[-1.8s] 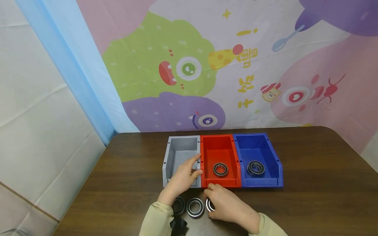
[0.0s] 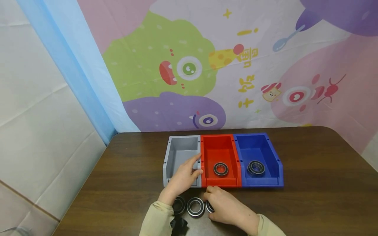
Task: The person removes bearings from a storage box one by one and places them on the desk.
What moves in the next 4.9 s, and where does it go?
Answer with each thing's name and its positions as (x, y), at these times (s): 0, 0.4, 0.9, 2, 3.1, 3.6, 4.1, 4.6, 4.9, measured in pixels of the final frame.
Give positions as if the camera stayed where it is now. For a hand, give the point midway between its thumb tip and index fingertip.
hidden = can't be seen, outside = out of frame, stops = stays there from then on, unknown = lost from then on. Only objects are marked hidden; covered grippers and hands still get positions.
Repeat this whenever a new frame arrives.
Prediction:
right hand: (204, 205) (204, 204) (203, 205) (207, 180) (209, 164) (211, 165) stops

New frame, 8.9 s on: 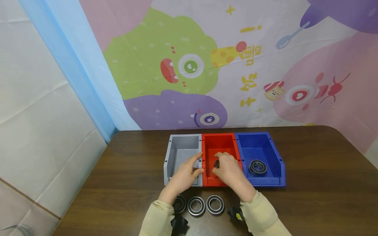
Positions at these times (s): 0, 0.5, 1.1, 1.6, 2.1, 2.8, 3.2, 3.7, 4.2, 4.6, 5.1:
black and silver ball bearing: (221, 165) (223, 166) (225, 169) (227, 174) (230, 181) (232, 189) (233, 195) (235, 201) (234, 204) stops
right hand: (211, 161) (213, 162) (214, 166) (215, 172) (218, 180) (221, 188) (223, 194) (224, 202) stops

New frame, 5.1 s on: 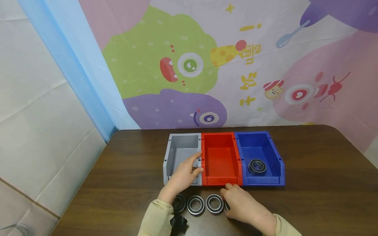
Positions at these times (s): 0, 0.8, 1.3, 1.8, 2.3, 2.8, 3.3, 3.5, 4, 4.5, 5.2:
left hand: (201, 157) (201, 157) (201, 158) (201, 157) (201, 158) (212, 163) (231, 166) (235, 168) (236, 169) (232, 171) (232, 170)
right hand: (222, 203) (222, 203) (221, 202) (230, 182) (250, 160) (250, 160) (245, 160) (244, 160) (245, 162) stops

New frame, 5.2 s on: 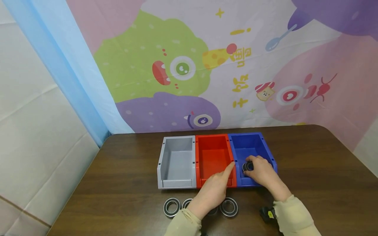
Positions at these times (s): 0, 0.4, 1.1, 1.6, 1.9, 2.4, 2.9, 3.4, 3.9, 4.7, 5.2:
black and silver ball bearing: (252, 167) (252, 167) (252, 166) (254, 165) (254, 167) (254, 170) (253, 177) (254, 185) (254, 193) (251, 204) (251, 205)
right hand: (241, 164) (241, 165) (241, 164) (241, 164) (241, 166) (241, 170) (241, 177) (241, 184) (243, 192) (241, 204) (241, 203)

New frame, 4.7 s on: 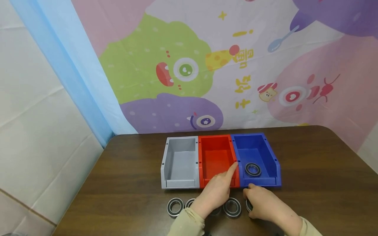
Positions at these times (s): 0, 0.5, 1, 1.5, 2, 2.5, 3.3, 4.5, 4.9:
right hand: (245, 204) (244, 203) (244, 203) (244, 203) (241, 203) (244, 187) (249, 165) (241, 168) (241, 168)

